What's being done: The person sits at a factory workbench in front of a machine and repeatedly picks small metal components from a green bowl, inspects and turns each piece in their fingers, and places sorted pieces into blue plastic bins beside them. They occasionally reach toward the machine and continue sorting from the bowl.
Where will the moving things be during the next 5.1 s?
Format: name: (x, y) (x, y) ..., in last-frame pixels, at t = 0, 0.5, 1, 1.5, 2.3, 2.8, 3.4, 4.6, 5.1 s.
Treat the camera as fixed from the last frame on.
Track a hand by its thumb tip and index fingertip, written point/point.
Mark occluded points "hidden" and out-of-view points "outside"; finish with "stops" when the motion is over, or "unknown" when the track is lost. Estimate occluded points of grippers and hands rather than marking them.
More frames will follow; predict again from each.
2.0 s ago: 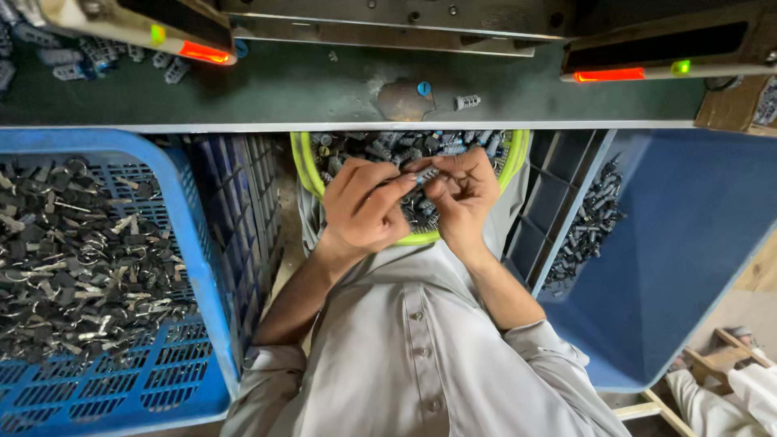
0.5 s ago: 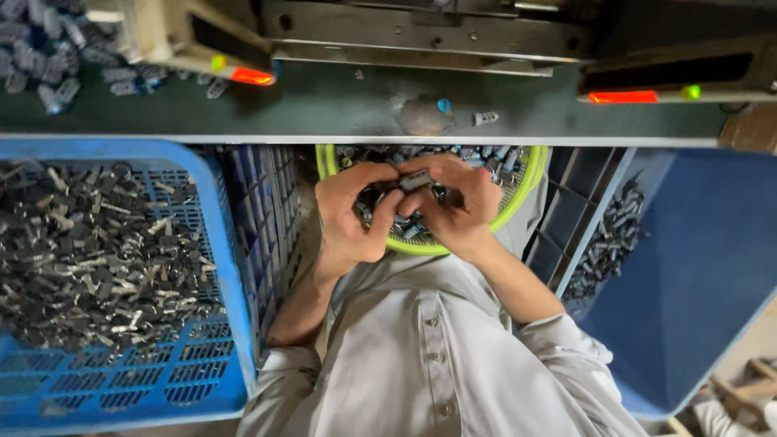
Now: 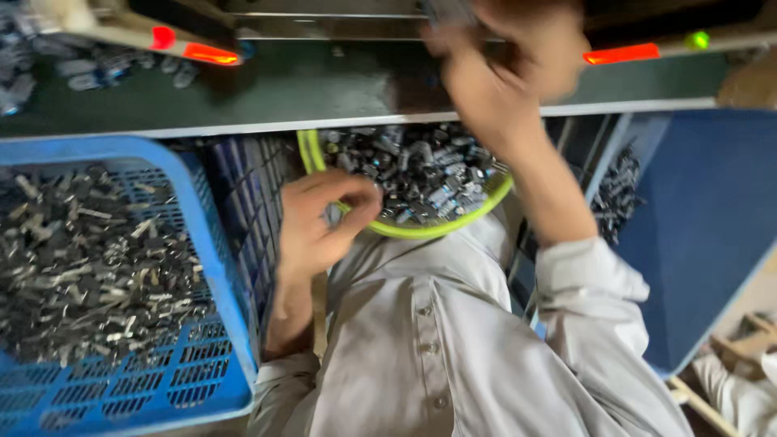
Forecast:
grey lock cylinder with blue cap: hidden hidden (457, 181) (464, 186) (485, 95) hidden hidden hidden hidden
left hand: (372, 213)/(367, 198) (433, 168)/(426, 149) (436, 175)/(434, 171) (449, 191)/(441, 177) (381, 177)/(382, 165) (339, 203)/(368, 199) (399, 185)/(398, 176) (450, 166)/(444, 161) (426, 198)/(438, 182)
right hand: (438, 34)/(443, 53) (466, 61)/(453, 48) (451, 196)/(445, 157) (469, 181)/(490, 179) (494, 86)/(536, 80) (464, 50)/(456, 46) (431, 175)/(444, 158) unknown

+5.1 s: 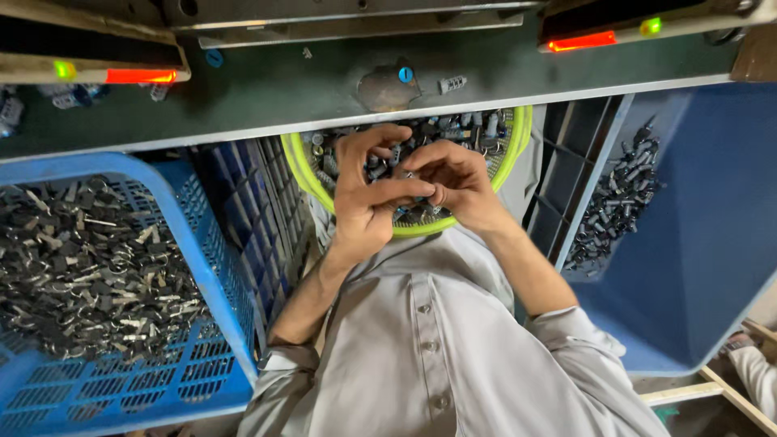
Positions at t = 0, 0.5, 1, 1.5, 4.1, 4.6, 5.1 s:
grey lock cylinder with blue cap: (409, 176) (411, 179) (431, 103) hidden hidden hidden hidden
left hand: (409, 195)/(417, 180) (381, 187)/(383, 180) (350, 187)/(346, 181) (337, 202)/(341, 192) (298, 210)/(314, 204) (383, 183)/(373, 172) (391, 188)/(388, 174)
right hand: (430, 193)/(410, 159) (420, 181)/(435, 164) (431, 101)/(464, 83) (418, 10)/(400, 12) unknown

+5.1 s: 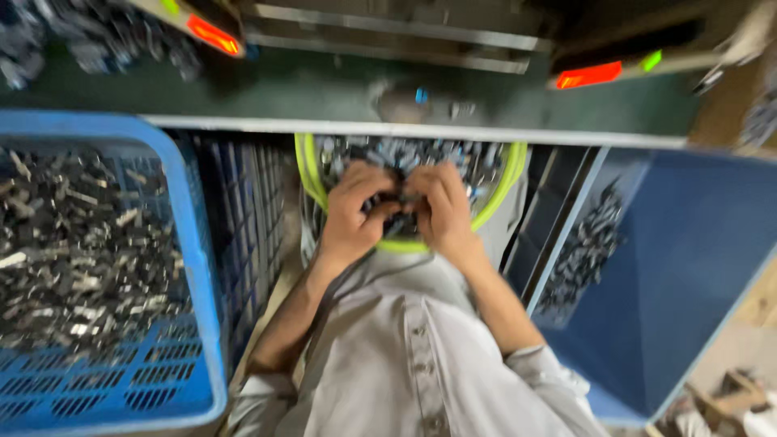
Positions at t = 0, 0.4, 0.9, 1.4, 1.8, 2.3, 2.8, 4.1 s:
grey lock cylinder with blue cap: (408, 197) (458, 143) outside outside hidden hidden hidden hidden
keys with black heads: hidden (395, 184) (360, 208) (360, 189) hidden hidden hidden hidden
left hand: (390, 204)/(390, 189) (384, 195)/(380, 186) (353, 200)/(371, 207) (387, 191)/(378, 173) (370, 198)/(372, 187) (380, 217)/(380, 202) (430, 169)/(425, 156) (363, 191)/(371, 181)
right hand: (417, 201)/(413, 186) (453, 142)/(484, 132) outside (409, 179)/(414, 171) (403, 178)/(421, 161) unknown

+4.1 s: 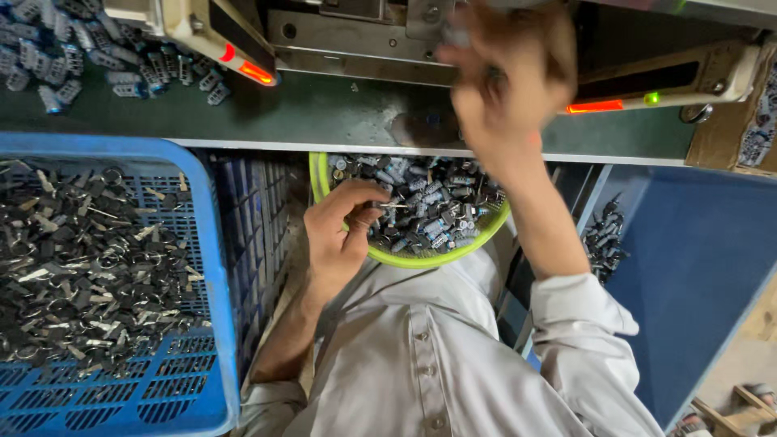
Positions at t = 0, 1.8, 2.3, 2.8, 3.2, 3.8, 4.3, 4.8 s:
grey lock cylinder with blue cap: hidden hidden hidden hidden hidden (420, 198) (436, 31) hidden
left hand: (373, 209)/(382, 199) outside outside (410, 211)/(418, 192) (406, 220)/(417, 203) (387, 217)/(402, 212) (373, 205)/(377, 206) (368, 218)/(372, 223)

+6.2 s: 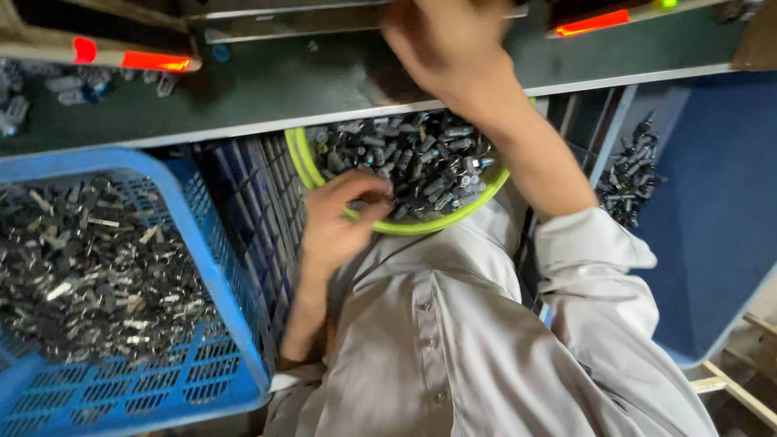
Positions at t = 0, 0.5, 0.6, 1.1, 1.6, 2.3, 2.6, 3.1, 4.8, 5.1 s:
grey lock cylinder with blue cap: hidden hidden hidden (410, 166) (386, 152) outside hidden hidden hidden hidden
left hand: (383, 204)/(379, 188) (402, 190)/(413, 172) (388, 196)/(402, 172) (393, 183)/(387, 168) (360, 195)/(366, 174) (368, 175)/(380, 179) (395, 159)/(399, 164) (381, 172)/(370, 149) (458, 185)/(451, 173) (411, 190)/(413, 181)

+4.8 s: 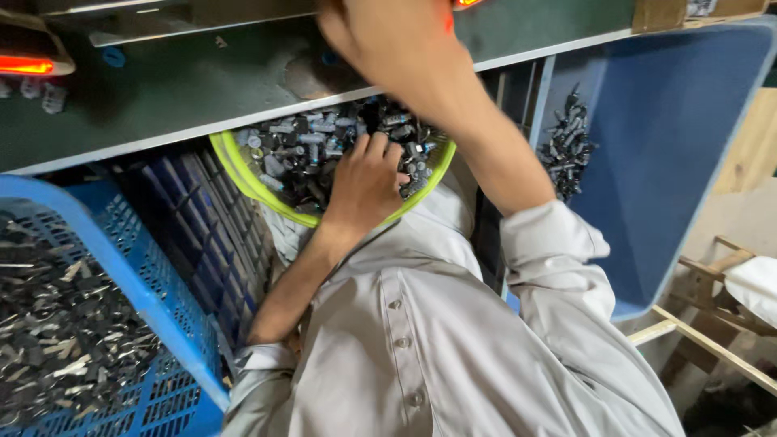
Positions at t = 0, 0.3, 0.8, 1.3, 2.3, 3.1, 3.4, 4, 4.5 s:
grey lock cylinder with blue cap: hidden hidden (367, 150) (372, 90) hidden hidden hidden hidden hidden
grey lock cylinder with blue cap: hidden hidden hidden hidden (342, 161) (339, 96) hidden hidden hidden
keys with black heads: hidden (357, 177) (330, 168) (325, 166) (316, 162) outside hidden hidden hidden
left hand: (402, 173)/(393, 161) (356, 184)/(356, 174) (352, 165)/(344, 154) (310, 173)/(302, 170) (325, 167)/(311, 157) (140, 264)/(195, 237) (265, 241)/(308, 205) (297, 149)/(296, 139) (318, 171)/(307, 158)

